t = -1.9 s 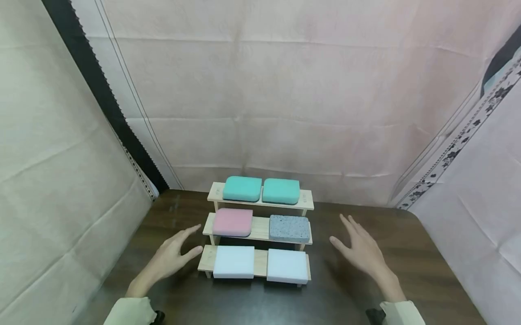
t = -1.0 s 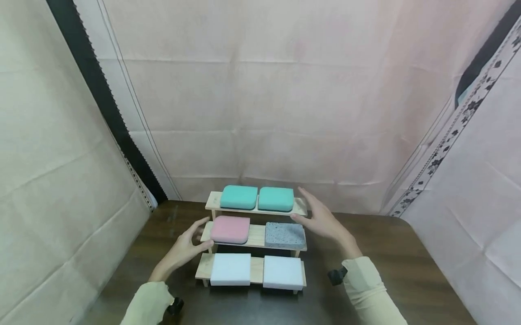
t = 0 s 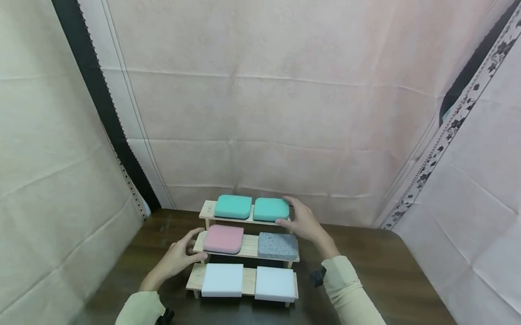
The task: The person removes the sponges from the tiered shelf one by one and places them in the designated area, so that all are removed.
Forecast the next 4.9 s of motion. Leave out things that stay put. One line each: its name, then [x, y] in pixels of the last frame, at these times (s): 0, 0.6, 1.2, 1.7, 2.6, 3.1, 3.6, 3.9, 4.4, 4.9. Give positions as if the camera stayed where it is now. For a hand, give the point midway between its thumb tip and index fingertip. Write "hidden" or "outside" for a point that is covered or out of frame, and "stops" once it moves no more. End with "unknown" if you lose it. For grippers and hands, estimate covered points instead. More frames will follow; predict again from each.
teal sponge: [271, 209] [278, 208] [289, 208] [297, 211] [307, 212] [311, 214] [314, 216] [316, 218] [319, 217] [322, 220]
right hand: [277, 209] [284, 207] [296, 207] [303, 210] [312, 212] [316, 215] [319, 217] [321, 218] [324, 217] [327, 220]

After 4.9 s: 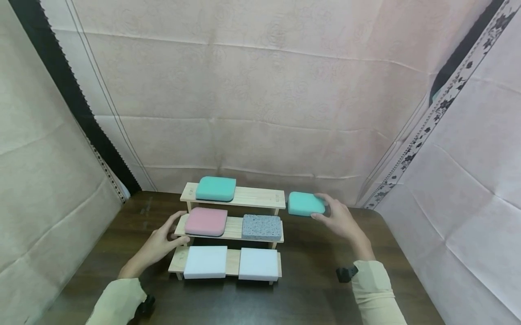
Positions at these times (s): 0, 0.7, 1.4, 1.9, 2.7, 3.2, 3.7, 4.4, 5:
teal sponge: [307, 204] [305, 209] [305, 217] [303, 222] [302, 230] stops
right hand: [312, 204] [310, 209] [309, 216] [307, 221] [307, 228] [304, 230] [306, 232] [309, 233] [312, 221]

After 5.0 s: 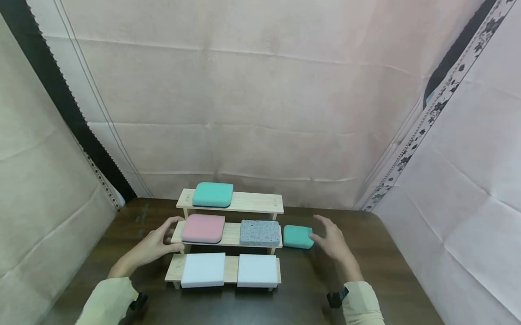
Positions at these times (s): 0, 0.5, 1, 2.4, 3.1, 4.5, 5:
teal sponge: [213, 194] [213, 194] [213, 194] [213, 194] [214, 195] [240, 198] [246, 198]
right hand: [310, 225] [304, 212] [300, 202] [236, 190] [224, 193] [249, 196] [257, 196]

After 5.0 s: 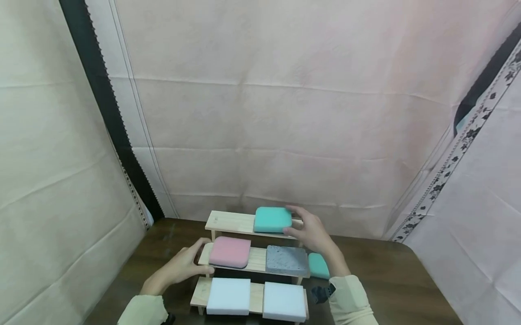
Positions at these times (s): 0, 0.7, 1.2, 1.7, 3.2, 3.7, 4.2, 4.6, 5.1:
teal sponge: [273, 219] [286, 221] [295, 220] [302, 221] [322, 229] [327, 229] [330, 230] [332, 231] [337, 234]
right hand: [283, 218] [296, 219] [305, 218] [312, 219] [329, 231] [334, 231] [337, 232] [339, 233] [344, 236]

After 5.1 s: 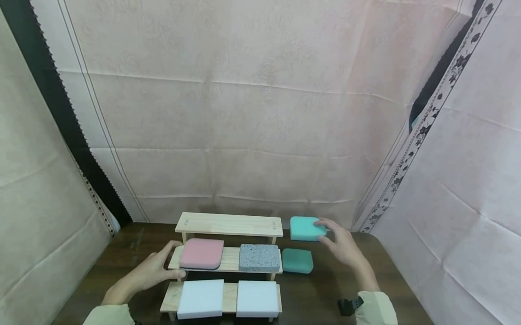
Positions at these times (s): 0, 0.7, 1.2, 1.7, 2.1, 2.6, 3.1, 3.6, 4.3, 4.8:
teal sponge: [309, 228] [313, 232] [316, 234] [320, 237] [323, 242] [326, 247] [329, 253] [329, 261] stops
right hand: [315, 230] [320, 234] [322, 235] [327, 239] [330, 243] [333, 249] [335, 256] [335, 263] stops

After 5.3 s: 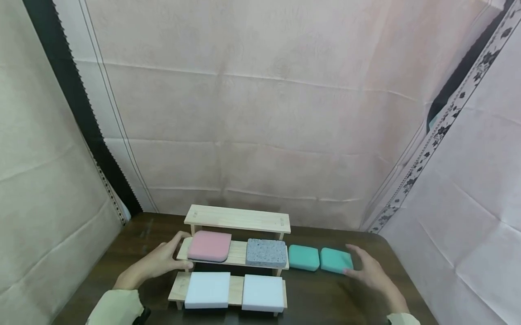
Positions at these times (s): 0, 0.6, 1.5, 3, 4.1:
right hand: [343, 256] [333, 242] [310, 239] [276, 249] [276, 251]

